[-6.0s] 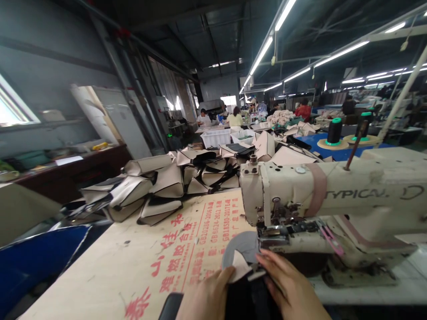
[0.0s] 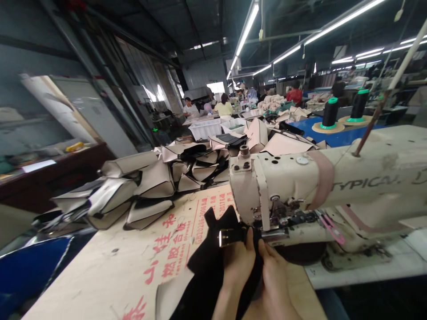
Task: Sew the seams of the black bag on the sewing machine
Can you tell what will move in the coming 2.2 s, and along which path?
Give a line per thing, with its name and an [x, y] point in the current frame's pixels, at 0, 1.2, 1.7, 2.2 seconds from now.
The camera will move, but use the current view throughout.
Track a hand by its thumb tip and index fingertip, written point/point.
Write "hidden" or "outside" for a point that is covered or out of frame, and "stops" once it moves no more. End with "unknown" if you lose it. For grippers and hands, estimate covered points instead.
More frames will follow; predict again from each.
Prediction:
right hand: [261, 244]/[259, 241] [259, 238]/[254, 252] unknown

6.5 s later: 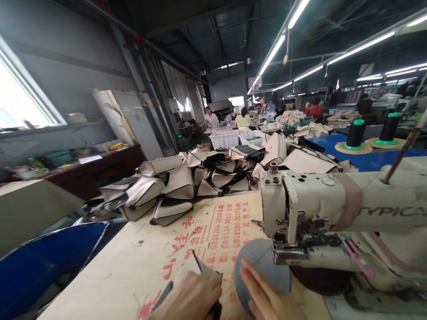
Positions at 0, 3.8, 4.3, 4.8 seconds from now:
black and beige bag: [190, 293] hidden hidden outside
left hand: [208, 307]/[215, 307] [256, 242]/[254, 248] [245, 244]/[244, 246] unknown
right hand: [254, 300]/[239, 276] [275, 252]/[277, 237] [311, 293]/[299, 263] outside/[282, 296]

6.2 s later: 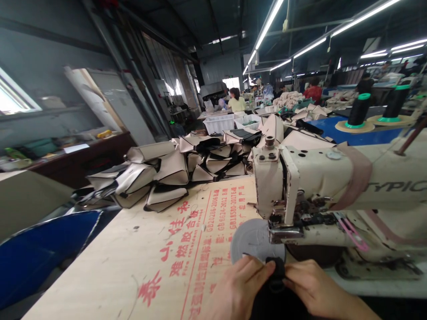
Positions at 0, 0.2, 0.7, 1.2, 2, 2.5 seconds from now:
left hand: [265, 283]/[279, 265] [264, 283]/[279, 270] [259, 277]/[267, 272] [262, 276]/[267, 268] [258, 264]/[268, 265] [258, 259]/[267, 259]
right hand: [284, 281]/[283, 291] [284, 278]/[286, 289] [288, 278]/[269, 268] [290, 274]/[271, 272] [281, 267]/[269, 265] [276, 261]/[266, 255]

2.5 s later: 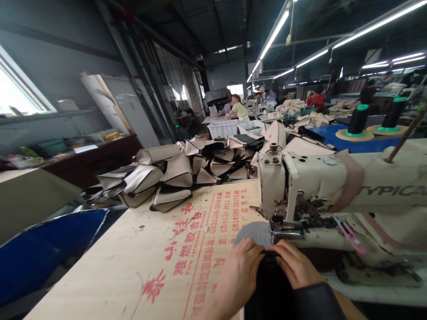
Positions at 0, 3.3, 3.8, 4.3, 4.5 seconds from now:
black and beige bag: [275, 290] outside outside [274, 312] [273, 308]
left hand: [261, 255]/[270, 256] [260, 286]/[270, 288] [261, 288]/[272, 285] [260, 277]/[269, 274] [260, 275]/[269, 269]

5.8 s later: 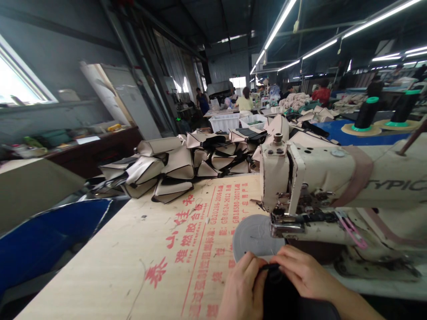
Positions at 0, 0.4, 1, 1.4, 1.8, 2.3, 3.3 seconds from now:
black and beige bag: [282, 296] [280, 299] [277, 300] [260, 280] [246, 248] [244, 248] [239, 254]
left hand: [265, 272]/[272, 271] [266, 268]/[271, 271] [263, 271]/[268, 275] [252, 233]/[252, 246] [260, 214]/[263, 217] [262, 210]/[266, 208] [271, 219]/[266, 230]
right hand: [281, 269]/[269, 266] [277, 265]/[270, 269] [276, 262]/[273, 270] [274, 248]/[272, 260] [271, 236]/[263, 245] [275, 226]/[264, 230] [276, 227]/[267, 232]

